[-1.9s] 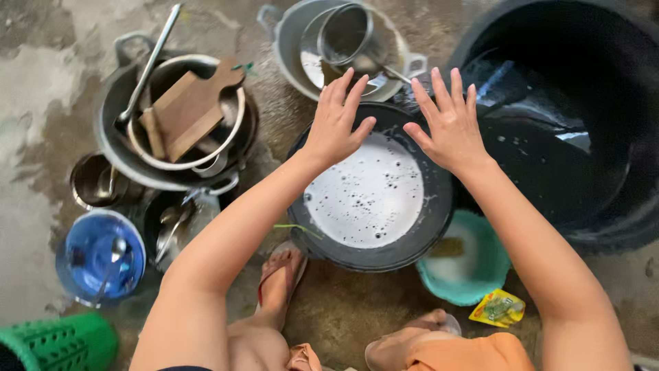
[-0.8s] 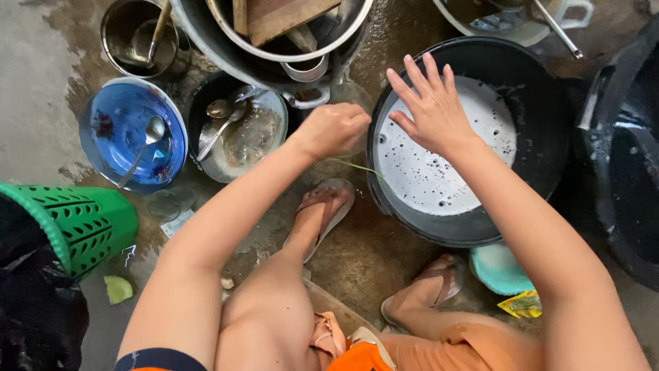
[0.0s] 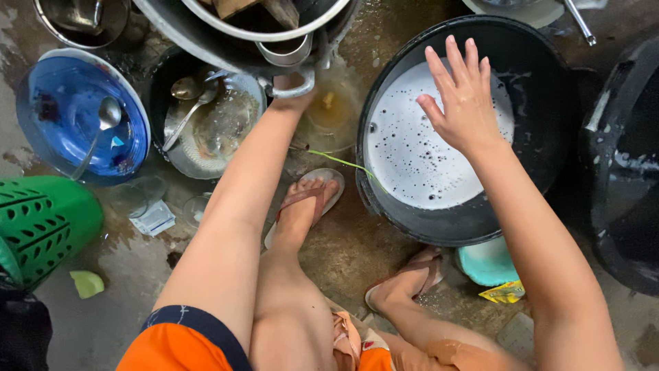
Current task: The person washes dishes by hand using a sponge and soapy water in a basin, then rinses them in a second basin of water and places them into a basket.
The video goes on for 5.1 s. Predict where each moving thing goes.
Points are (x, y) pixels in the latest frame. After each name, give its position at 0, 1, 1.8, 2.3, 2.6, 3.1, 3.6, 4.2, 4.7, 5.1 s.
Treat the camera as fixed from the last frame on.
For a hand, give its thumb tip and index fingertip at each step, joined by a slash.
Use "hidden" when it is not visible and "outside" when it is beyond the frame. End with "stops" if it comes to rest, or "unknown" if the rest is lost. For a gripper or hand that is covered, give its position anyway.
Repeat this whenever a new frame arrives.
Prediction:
clear glass bowl: (327, 107) (336, 120) (334, 138) (408, 129) (472, 37) (441, 6) outside outside outside outside
left hand: (317, 63)/(315, 45) (313, 121)/(327, 84) (317, 144)/(330, 119) (379, 112)/(404, 79) (426, 12)/outside (398, 12)/outside (393, 10)/outside (395, 9)/outside (412, 14)/outside (416, 18)/outside
right hand: (419, 99)/(430, 51) (439, 107)/(447, 61) (444, 130)/(453, 86) (517, 102)/(543, 68) (498, 119)/(490, 108) (484, 150)/(476, 144) (484, 57)/(459, 46) (471, 143)/(467, 133) (422, 60)/(418, 47) (498, 61)/(519, 43)

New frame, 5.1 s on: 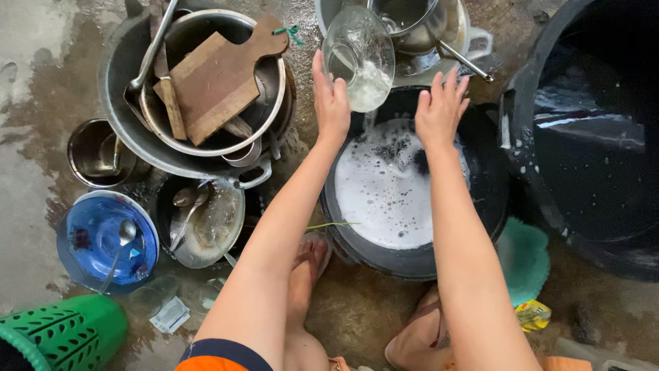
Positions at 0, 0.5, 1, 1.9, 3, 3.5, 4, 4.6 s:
clear glass bowl: (357, 60) (347, 61) (359, 63) (392, 45) (396, 159) (386, 178) (398, 178) (393, 178)
left hand: (339, 81)/(317, 50) (322, 80)/(316, 72) (332, 80)/(322, 69) (346, 71)/(342, 59) (387, 139)/(371, 139) (375, 155)/(368, 152) (374, 167)/(362, 180) (372, 176)/(364, 181)
right hand: (425, 93)/(438, 75) (443, 153)/(438, 148) (399, 77)/(384, 75) (420, 81)/(410, 73) (412, 170)/(403, 169) (384, 201)/(377, 198) (376, 179)/(381, 179) (389, 177)/(391, 173)

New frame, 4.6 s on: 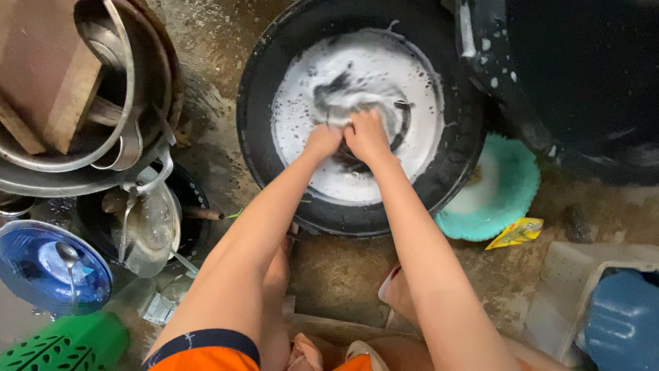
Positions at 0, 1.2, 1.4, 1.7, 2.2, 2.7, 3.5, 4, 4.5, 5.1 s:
clear glass bowl: (360, 124) (391, 107) (377, 109) (392, 110) (401, 105) (397, 105) (401, 110) (436, 132) (500, 153) (496, 157)
yellow-brown sponge: (475, 175) (475, 175) (475, 175) (460, 164) (460, 151) (470, 159) (549, 182) (487, 260) (473, 206) (445, 204)
left hand: (339, 127)/(333, 134) (355, 143)/(348, 121) (358, 147)/(347, 127) (362, 146)/(362, 123) (371, 133)/(372, 116) (370, 138)/(368, 117) (352, 158)/(334, 102) (364, 182)/(347, 113) (389, 188)/(389, 117) (388, 191)/(383, 113)
right hand: (351, 128)/(352, 122) (525, 165)/(523, 156) (512, 173)/(511, 164) (444, 162)/(469, 144) (443, 155)/(459, 139) (461, 153)/(463, 151) (543, 142)/(546, 122) (490, 224)/(470, 198) (445, 178)/(455, 158) (410, 186)/(437, 145)

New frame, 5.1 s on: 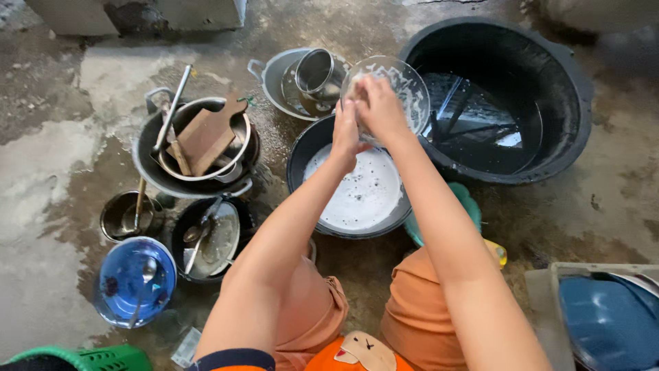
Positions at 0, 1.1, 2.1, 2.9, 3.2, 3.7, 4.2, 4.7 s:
clear glass bowl: (386, 100) (372, 92) (373, 93) (377, 93) (385, 93) (370, 94) (379, 91) (397, 107)
yellow-brown sponge: (361, 89) (354, 115) (376, 95) (388, 99) (348, 83) (361, 118) (379, 81) (375, 64)
left hand: (350, 101)/(351, 94) (338, 95)/(339, 90) (345, 98)/(335, 87) (351, 98)/(341, 85) (350, 96)/(347, 87) (346, 98)/(334, 86) (350, 97)/(341, 80) (360, 102)/(364, 93)
right hand: (357, 101)/(361, 84) (353, 118)/(344, 108) (380, 119)/(379, 112) (394, 112)/(396, 100) (352, 98)/(353, 88) (362, 124)/(363, 115) (383, 99)/(381, 85) (372, 87)/(374, 72)

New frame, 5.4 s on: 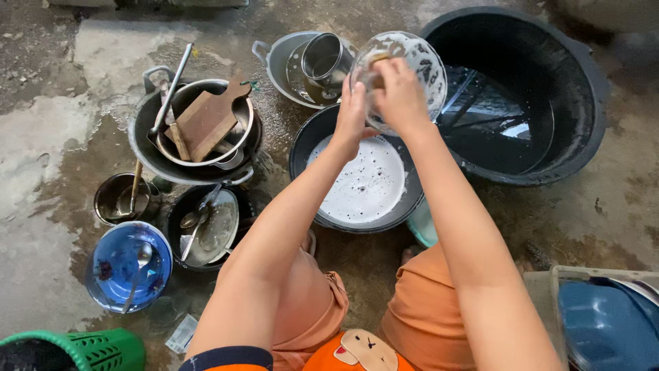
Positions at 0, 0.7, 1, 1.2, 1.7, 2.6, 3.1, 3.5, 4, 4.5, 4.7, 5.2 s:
clear glass bowl: (398, 82) (405, 101) (386, 79) (380, 81) (381, 96) (387, 83) (373, 102) (370, 106) (378, 109) (381, 99) stops
yellow-brown sponge: (380, 61) (418, 53) (373, 102) (359, 102) (388, 87) (429, 87) (413, 80) (362, 74) (374, 68) (412, 58) (357, 77) hidden
left hand: (359, 84)/(355, 71) (374, 92)/(374, 83) (352, 81)/(345, 69) (341, 78)/(344, 75) (340, 76)/(363, 68) (341, 76)/(350, 65) (360, 87)/(364, 81) (364, 87)/(372, 78) (377, 87)/(386, 81) (372, 86)/(379, 78) (366, 80)/(377, 72) (374, 87)/(382, 76)
right hand: (379, 91)/(375, 70) (412, 67)/(412, 58) (385, 105)/(386, 100) (357, 111)/(359, 106) (384, 102)/(378, 85) (438, 64)/(418, 70) (423, 71)/(415, 69) (373, 89)/(365, 77) (399, 80)/(388, 63) (420, 76)/(422, 52) (370, 99)/(361, 69) (380, 85)/(371, 63)

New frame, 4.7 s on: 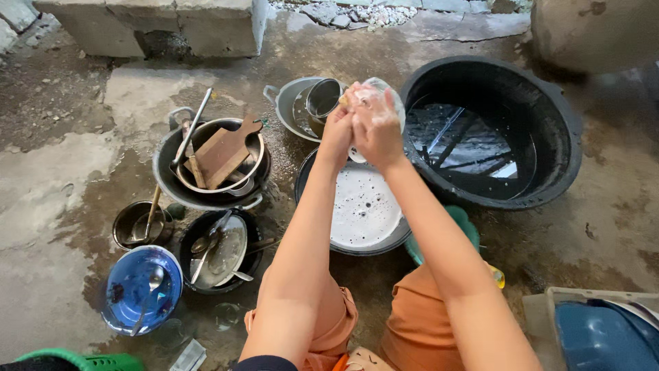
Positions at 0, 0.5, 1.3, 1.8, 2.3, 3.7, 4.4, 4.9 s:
clear glass bowl: (375, 118) (372, 119) (369, 101) (353, 96) (369, 99) (361, 129) (375, 134) (370, 113)
yellow-brown sponge: (347, 100) hidden hidden (345, 94) (352, 86) hidden (377, 86) (403, 87)
left hand: (357, 104)/(366, 98) (364, 110)/(371, 101) (345, 98)/(348, 89) (331, 94)/(332, 88) (344, 99)/(347, 88) (357, 111)/(364, 108) (366, 119)/(372, 115) (354, 107)/(354, 102)
right hand: (359, 118)/(351, 94) (367, 106)/(359, 89) (409, 97)/(395, 89) (354, 122)/(347, 97) (357, 116)/(349, 92) (373, 103)/(360, 90) (388, 93)/(375, 82) (405, 106)/(410, 89)

